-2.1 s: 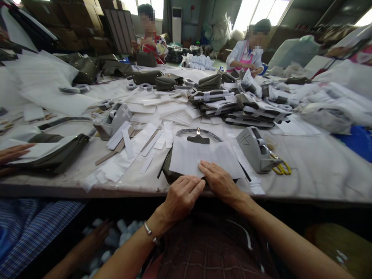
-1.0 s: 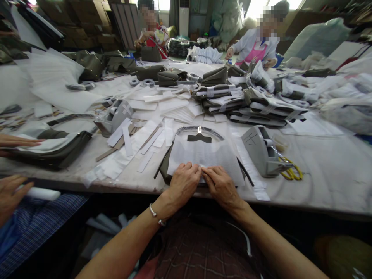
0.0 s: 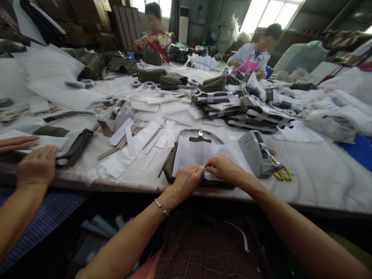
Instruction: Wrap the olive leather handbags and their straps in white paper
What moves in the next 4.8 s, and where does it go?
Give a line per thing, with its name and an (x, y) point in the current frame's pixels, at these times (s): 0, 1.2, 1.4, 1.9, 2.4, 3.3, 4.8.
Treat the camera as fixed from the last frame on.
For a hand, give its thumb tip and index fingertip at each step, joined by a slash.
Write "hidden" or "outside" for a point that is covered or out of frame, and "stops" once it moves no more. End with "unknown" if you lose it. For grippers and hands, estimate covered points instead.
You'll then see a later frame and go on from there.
white wrapping paper sheet: (206, 157) (204, 162) (203, 163) (203, 165) (202, 166) (202, 168) (201, 162)
left hand: (199, 174)/(202, 174) (201, 159)/(204, 156) (201, 154)/(200, 150) (200, 150)/(195, 152) (200, 149)/(195, 153) (186, 151)/(192, 146) (204, 183)/(207, 175)
right hand: (207, 168)/(203, 172) (205, 148)/(200, 150) (203, 150)/(201, 151) (203, 149)/(205, 156) (204, 147)/(205, 151) (206, 149)/(209, 157) (205, 168)/(202, 170)

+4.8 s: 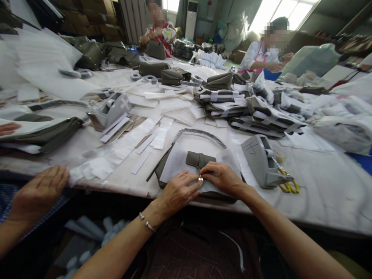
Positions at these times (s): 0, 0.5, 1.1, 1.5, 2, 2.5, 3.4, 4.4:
white wrapping paper sheet: (199, 167) (198, 167) (200, 168) (199, 167) (201, 167) (202, 165) (198, 158) (203, 160)
left hand: (200, 192)/(204, 183) (201, 195)/(203, 184) (200, 198)/(202, 184) (200, 198)/(201, 186) (197, 192)/(205, 179) (200, 182)/(207, 176) (200, 175)/(206, 167) (181, 182)/(188, 165)
right hand: (202, 175)/(199, 176) (201, 178)/(197, 178) (202, 175)/(198, 180) (200, 175)/(200, 179) (216, 195)/(208, 172) (220, 183)/(214, 166) (207, 159)/(206, 149) (221, 182)/(204, 164)

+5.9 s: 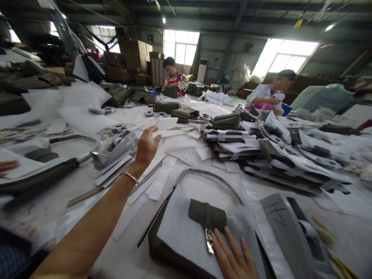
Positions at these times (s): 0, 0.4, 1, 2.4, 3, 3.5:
white rectangular foam pad: (167, 124) (212, 174) (216, 241) (209, 246) (210, 245) (212, 252)
left hand: (161, 135)/(160, 128) (174, 169)/(168, 158) (174, 227)/(185, 233) (197, 253)/(209, 239) (206, 261)/(211, 246) outside/(208, 253)

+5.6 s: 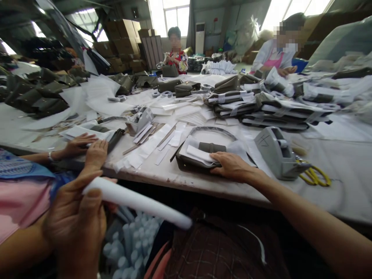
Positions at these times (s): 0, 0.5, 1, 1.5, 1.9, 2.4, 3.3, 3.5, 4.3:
white foam rod: (138, 201) (212, 177) (202, 168) hidden hidden hidden hidden hidden hidden
left hand: (106, 179)/(103, 172) (174, 168)/(168, 169) (177, 160)/(172, 163) (209, 167)/(213, 150) (204, 166)/(212, 157) (204, 170)/(216, 163) (209, 170)/(215, 163) (210, 170)/(216, 163) (205, 161)/(216, 155)
right hand: (213, 171)/(210, 162) (212, 170)/(210, 161) (216, 172)/(210, 159) (213, 169)/(209, 160) (223, 169)/(213, 156) (225, 168)/(215, 159) (222, 170)/(215, 159) (223, 169)/(215, 159) (222, 162)/(214, 152)

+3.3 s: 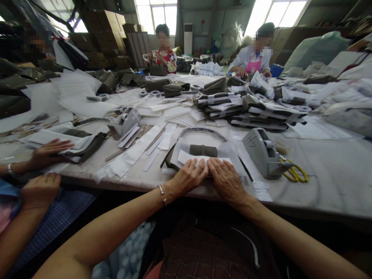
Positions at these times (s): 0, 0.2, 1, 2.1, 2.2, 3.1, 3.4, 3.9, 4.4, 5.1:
white rectangular foam pad: (205, 162) (204, 162) (203, 154) (200, 158) stops
long white paper strip: (252, 169) (252, 169) (252, 169) (252, 169) (252, 169) (252, 169) (252, 169) (249, 165) (251, 167) (254, 190)
left hand: (200, 174)/(207, 166) (202, 174)/(207, 167) (196, 165)/(208, 158) (200, 168)/(207, 160) (201, 168)/(208, 161) (197, 168)/(208, 160) (198, 168)/(210, 161) (201, 169)/(210, 162) stops

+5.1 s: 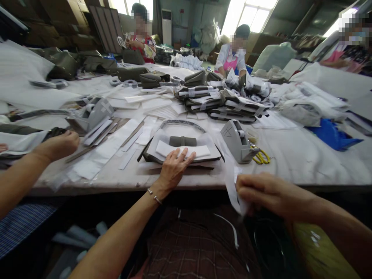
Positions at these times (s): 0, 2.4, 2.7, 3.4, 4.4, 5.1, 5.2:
white wrapping paper sheet: (184, 146) (176, 138) (176, 139) (177, 142) stops
white rectangular foam pad: (183, 151) (169, 143) (171, 143) (176, 148) (174, 150) (176, 153) (176, 153)
long white paper strip: (231, 174) (202, 140) (201, 148) (197, 168) (201, 166) stops
left hand: (183, 161)/(194, 153) (164, 156)/(176, 144) (169, 156)/(179, 145) (177, 160)/(188, 152) (190, 153)/(187, 156) stops
right hand: (238, 192)/(246, 203) (193, 135)/(190, 134) unknown

